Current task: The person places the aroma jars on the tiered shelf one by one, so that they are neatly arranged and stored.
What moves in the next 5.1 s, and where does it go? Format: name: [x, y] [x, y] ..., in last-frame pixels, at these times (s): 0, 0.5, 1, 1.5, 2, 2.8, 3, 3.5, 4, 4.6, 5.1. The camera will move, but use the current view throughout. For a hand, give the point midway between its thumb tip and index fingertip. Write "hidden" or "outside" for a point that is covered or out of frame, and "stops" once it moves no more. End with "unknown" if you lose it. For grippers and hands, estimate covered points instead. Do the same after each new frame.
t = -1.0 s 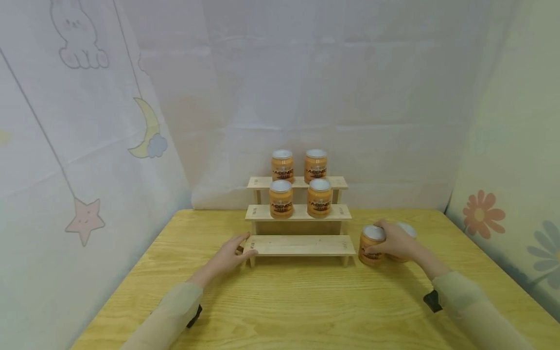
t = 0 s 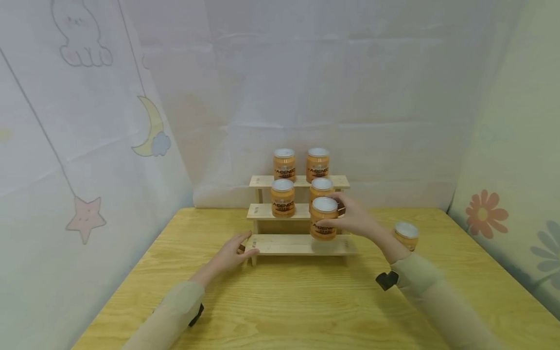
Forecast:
orange aroma jar with white lid: [324, 219] [297, 224] [284, 236] [282, 232] stops
right hand: [314, 210] [287, 216] [273, 226] [273, 224] [273, 223] [290, 220] [310, 214] [359, 209] [388, 219] [395, 229] [395, 231]

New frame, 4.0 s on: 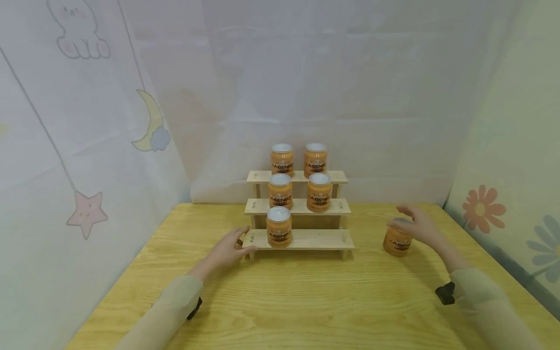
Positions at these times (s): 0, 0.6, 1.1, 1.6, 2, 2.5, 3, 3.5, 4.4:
orange aroma jar with white lid: [398, 237] [399, 237] [399, 237] [394, 239] [386, 226] [356, 222] [328, 222] [319, 228] [320, 225]
right hand: [385, 214] [392, 225] [392, 226] [389, 230] [379, 218] [349, 212] [320, 213] [312, 219] [312, 218]

